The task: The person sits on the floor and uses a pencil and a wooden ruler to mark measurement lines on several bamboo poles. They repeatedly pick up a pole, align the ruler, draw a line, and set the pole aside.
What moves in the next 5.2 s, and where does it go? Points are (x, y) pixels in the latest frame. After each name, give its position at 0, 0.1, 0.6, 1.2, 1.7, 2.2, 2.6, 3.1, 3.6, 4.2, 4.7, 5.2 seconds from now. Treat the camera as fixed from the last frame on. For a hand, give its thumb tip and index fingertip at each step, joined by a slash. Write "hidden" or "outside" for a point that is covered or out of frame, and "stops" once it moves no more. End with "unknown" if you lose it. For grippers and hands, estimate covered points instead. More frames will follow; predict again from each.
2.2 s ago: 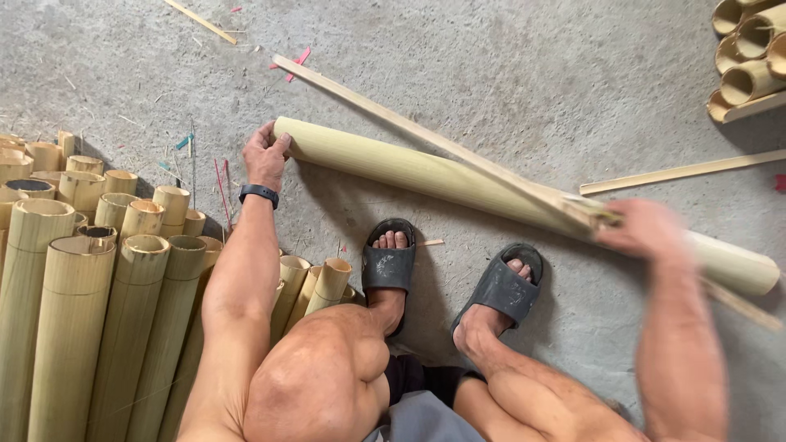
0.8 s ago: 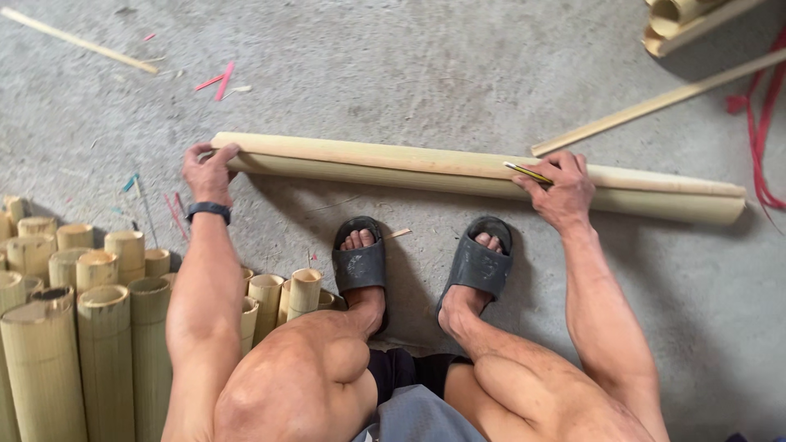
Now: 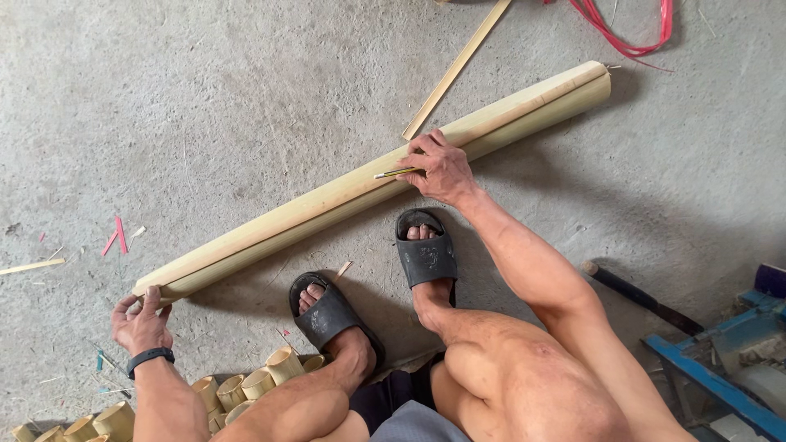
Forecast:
pale green bamboo pole: (375, 193) (375, 193) (376, 191) (197, 261) (195, 263) (195, 259) (197, 262) (197, 260) (198, 268) (197, 267) (197, 258) (195, 250)
long wooden ruler strip: (368, 180) (369, 181) (373, 179) (196, 271) (195, 272) (195, 269) (204, 241) (195, 229) stops
yellow and black pencil: (398, 172) (398, 173) (401, 171) (439, 178) (425, 186) (422, 186) (436, 191) (429, 200) (422, 198) (422, 195) (420, 189) (429, 187)
left hand: (153, 286)/(129, 292) (152, 285)/(130, 291) (364, 200)/(360, 158) (193, 290)/(180, 248) (189, 294)/(180, 250) (186, 291)/(178, 246) (208, 234)/(199, 224) (330, 245)/(329, 207) (332, 249)/(329, 210) (332, 254)/(329, 210) (330, 243)/(324, 207) (324, 230)/(321, 195)
right hand: (401, 180)/(399, 165) (400, 180)/(399, 164) (402, 178)/(403, 162) (409, 184)/(408, 198) (388, 203)/(398, 202) (388, 205)/(397, 203) (392, 204)/(397, 202) (386, 206)/(394, 206) (386, 207)/(394, 207) (389, 214)/(398, 213) (387, 210)/(395, 210) (385, 197)/(393, 196)

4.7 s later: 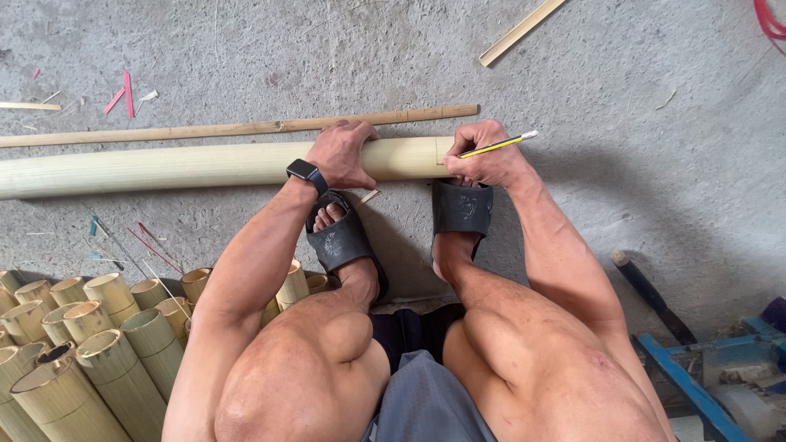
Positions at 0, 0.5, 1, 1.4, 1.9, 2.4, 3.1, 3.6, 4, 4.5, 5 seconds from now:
pale green bamboo pole: (221, 166) (219, 155) (217, 158) (220, 157) (225, 151) (231, 141) (229, 140) (234, 133) (234, 135) (232, 132) (236, 126)
yellow and black pencil: (494, 146) (509, 148) (498, 148) (498, 141) (489, 149) (477, 161) (527, 155) (525, 158) (499, 177) (492, 169) (482, 181)
left hand: (371, 181)/(372, 139) (366, 165)/(370, 123) (380, 187)/(391, 133) (380, 164)/(390, 127) (376, 180)/(391, 125) (376, 171)/(393, 114) (388, 170)/(395, 122) (385, 159)/(397, 119) (390, 180)/(395, 137) (388, 177)/(393, 133) (391, 172)/(395, 129)
right hand: (448, 161)/(458, 163) (452, 146)/(462, 148) (446, 147)/(455, 151) (448, 150)/(458, 150) (448, 158)/(457, 157) (443, 165)/(450, 165) (467, 147)/(480, 145) (481, 135)/(484, 137) (449, 160)/(454, 159) (443, 148)/(454, 152) (444, 165)/(453, 167)

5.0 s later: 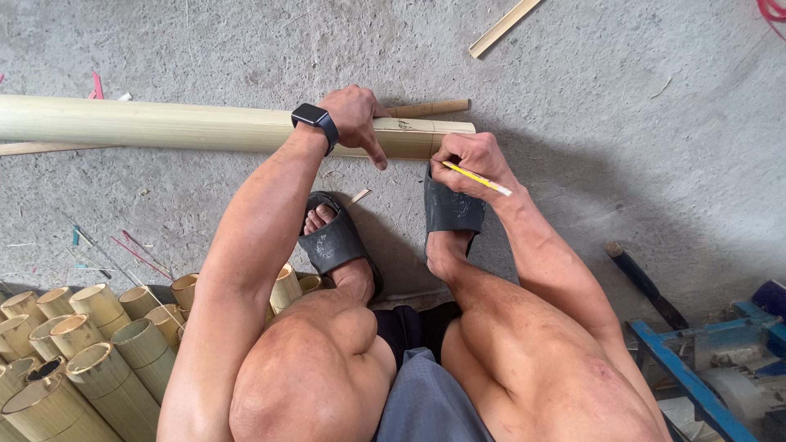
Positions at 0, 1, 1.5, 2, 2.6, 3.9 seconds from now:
pale green bamboo pole: (219, 128) outside outside hidden hidden hidden
yellow and black pencil: (475, 177) (511, 167) (498, 164) (487, 170) (463, 182) (578, 106)
left hand: (382, 170)/(384, 126) (43, 253)/(45, 262) outside (289, 11)/outside outside (333, 256)/(342, 226)
right hand: (435, 162)/(445, 164) (459, 145)/(467, 146) (438, 140)/(446, 140) (463, 151)/(453, 149) (462, 177)/(454, 170) (514, 119)/(512, 103)

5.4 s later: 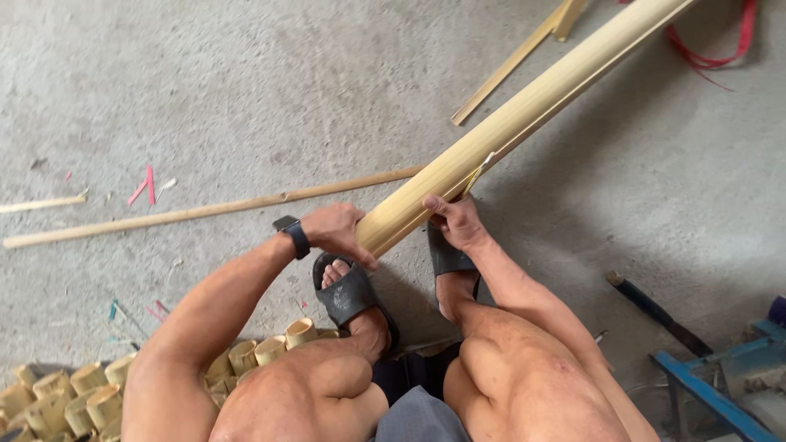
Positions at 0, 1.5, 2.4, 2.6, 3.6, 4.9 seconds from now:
long wooden ruler strip: (227, 206) (227, 206) (385, 207) (425, 170) (368, 139) (285, 190)
yellow and black pencil: (476, 174) (390, 192) (418, 194) (472, 155) (504, 112) (377, 185)
slim yellow bamboo pole: (528, 113) (523, 99) (466, 108) (453, 108) (395, 149) (296, 194)
thick yellow bamboo pole: (528, 101) (548, 60) (489, 76) stops
left hand: (371, 267)/(359, 239) (248, 190)/(253, 189) (199, 182)/(197, 177) (175, 181)/(171, 176) (121, 197)/(108, 195) (347, 194)/(343, 161)
right hand: (428, 200)/(427, 195) (418, 188)/(415, 177) (448, 205)/(428, 190) (481, 176)/(477, 157) (498, 122)/(498, 106) (379, 196)/(402, 175)

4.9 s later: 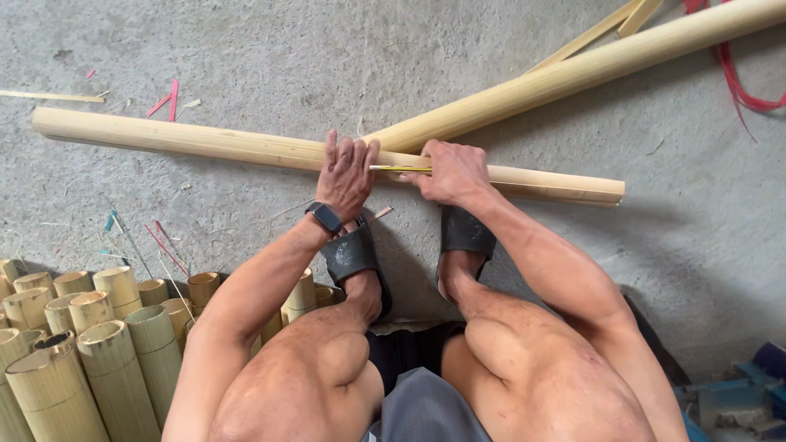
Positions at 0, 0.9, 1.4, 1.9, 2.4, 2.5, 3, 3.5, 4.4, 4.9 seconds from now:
long wooden ruler strip: (317, 152) (216, 182) (216, 181) (218, 179) (210, 167) (251, 159) (286, 154) stops
yellow and black pencil: (402, 168) (491, 170) (485, 169) (485, 170) (520, 188) (519, 193) (520, 203) (489, 187) (488, 182) (495, 200)
slim yellow bamboo pole: (317, 160) (204, 194) (205, 195) (207, 194) (193, 187) (244, 182) (233, 184) (238, 182) stops
left hand: (367, 171)/(372, 136) (250, 199)/(257, 171) (251, 198)/(257, 172) (253, 199)/(259, 171) (245, 175)/(258, 166) (236, 154)/(248, 148) (393, 200)/(397, 176) (395, 199)/(398, 176) (393, 198)/(397, 175) (391, 217)/(403, 182)
right hand: (401, 180)/(428, 163) (448, 180)/(458, 180) (447, 179)/(456, 177) (446, 187)/(457, 186) (481, 161)/(481, 171) (478, 170)/(478, 174) (474, 181)/(479, 181) (445, 188)/(451, 189) (448, 196)/(456, 195) (448, 199)/(456, 200)

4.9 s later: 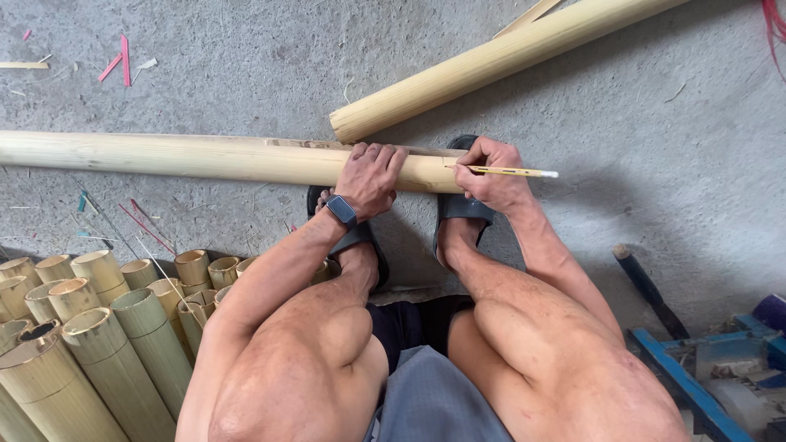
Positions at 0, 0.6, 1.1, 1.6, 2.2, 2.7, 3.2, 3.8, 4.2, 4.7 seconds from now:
long wooden ruler strip: (276, 142) (276, 142) (276, 142) (276, 142) (276, 142) (276, 142) (276, 142) (276, 142) (172, 169) (230, 145)
yellow and black pencil: (506, 171) (496, 153) (500, 157) (498, 162) (528, 168) (585, 172) (552, 163) (440, 176) (418, 161) (558, 75)
slim yellow bamboo pole: (215, 157) (216, 158) (217, 158) (220, 154) (211, 148) (125, 162) outside hidden hidden hidden
thick yellow bamboo pole: (553, 34) (553, 34) (553, 34) (553, 34) (553, 34) (553, 34) (553, 34) (553, 34) (592, 24) (582, 40)
left hand: (389, 189)/(401, 150) (390, 183)/(404, 154) (387, 188)/(402, 154) (388, 182)/(403, 148) (385, 178)/(398, 138) (342, 176)/(351, 143) outside (358, 131)/(334, 66) (395, 90)/(389, 56) (380, 116)/(380, 85)
right hand: (454, 170)/(462, 170) (452, 159)/(462, 162) (453, 166)/(463, 168) (452, 173)/(460, 175) (468, 160)/(472, 164) (537, 122)/(545, 127) (503, 132)/(509, 140) (438, 152)/(437, 145) (450, 161)/(441, 148) (508, 90)/(509, 78)

